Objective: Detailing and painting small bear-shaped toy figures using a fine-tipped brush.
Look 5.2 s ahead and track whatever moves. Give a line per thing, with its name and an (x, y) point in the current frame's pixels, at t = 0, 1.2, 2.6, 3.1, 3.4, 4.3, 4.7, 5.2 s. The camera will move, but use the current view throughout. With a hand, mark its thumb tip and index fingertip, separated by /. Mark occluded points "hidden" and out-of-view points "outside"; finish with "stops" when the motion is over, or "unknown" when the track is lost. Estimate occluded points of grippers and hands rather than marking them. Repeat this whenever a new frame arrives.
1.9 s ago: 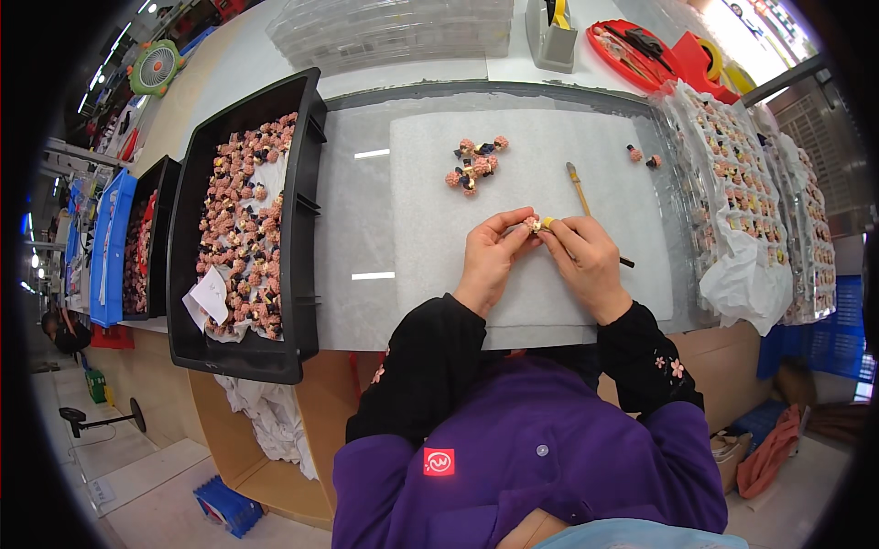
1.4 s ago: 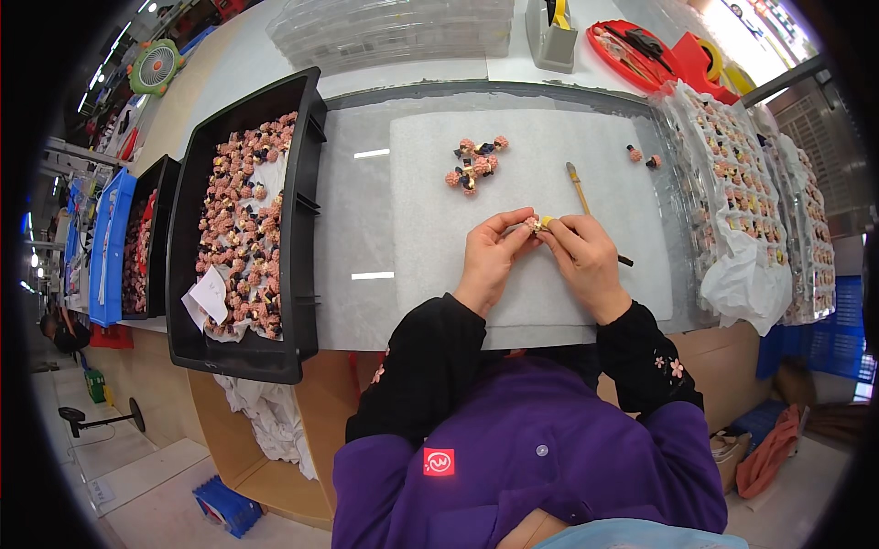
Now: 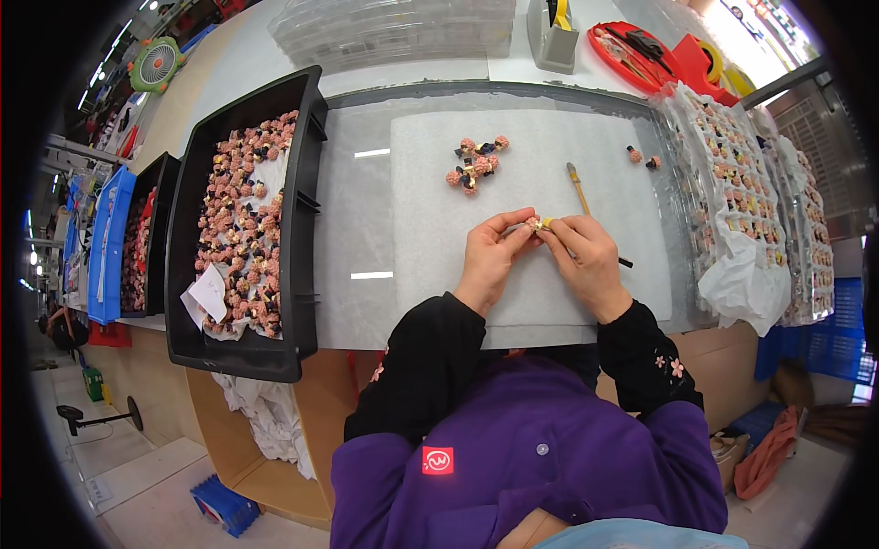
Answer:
small pink and dark toy figure: hidden (530, 238) (524, 215) stops
black craft knife: (588, 246) (639, 219) (594, 226) (587, 219) stops
right hand: (546, 235)/(551, 226) (610, 199)/(614, 188) (560, 222)/(563, 207) (545, 217)/(550, 203) (543, 223)/(548, 208) stops

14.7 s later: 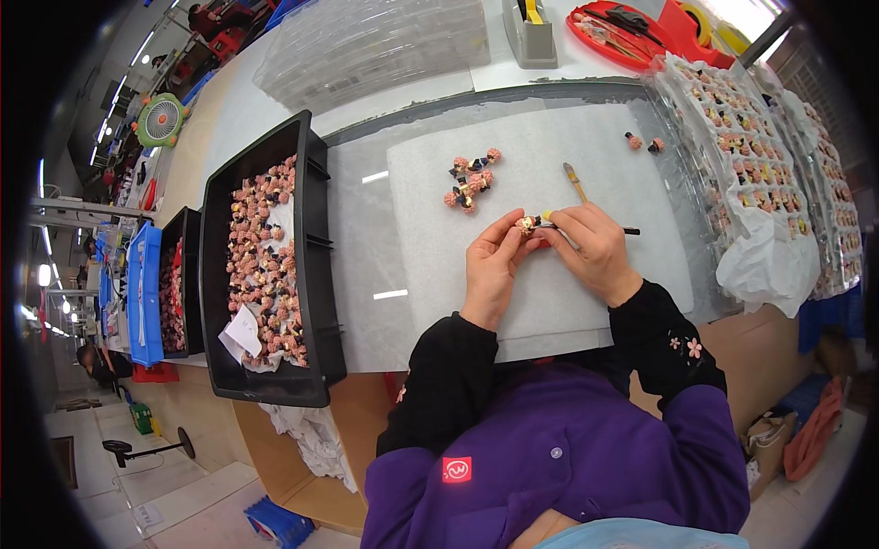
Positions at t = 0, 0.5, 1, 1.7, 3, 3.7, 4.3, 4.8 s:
black craft knife: (586, 228) (637, 215) (626, 225) stops
wooden-handled brush: (584, 198) (584, 198) (584, 198) (589, 221) (594, 210) (600, 228) (573, 204) (573, 204)
left hand: (514, 227)/(522, 212) (519, 227)/(521, 207) (522, 227)/(526, 211) (538, 241)/(528, 209) (541, 246)/(530, 212) (536, 241)/(520, 215) stops
right hand: (549, 230)/(555, 217) (611, 191)/(616, 181) (564, 225)/(562, 210) (594, 211)/(589, 190) (553, 215)/(554, 213) (596, 204)/(587, 193) (567, 217)/(560, 199) (579, 215)/(584, 192)

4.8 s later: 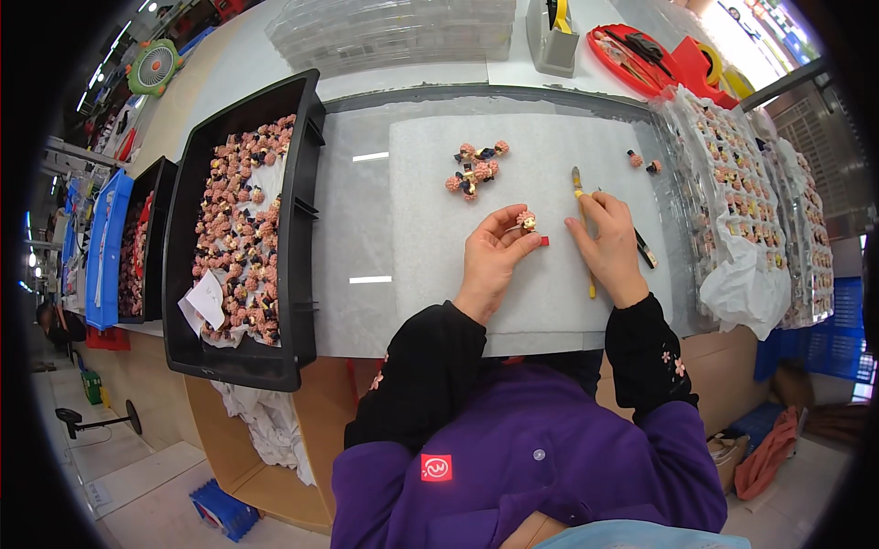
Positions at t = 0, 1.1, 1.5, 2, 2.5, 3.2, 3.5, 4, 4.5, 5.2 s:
black craft knife: (639, 240) (581, 232) (583, 248) stops
right hand: (577, 220)/(585, 199) (577, 229)/(576, 209) (554, 236)/(558, 221) (551, 236)/(555, 225) stops

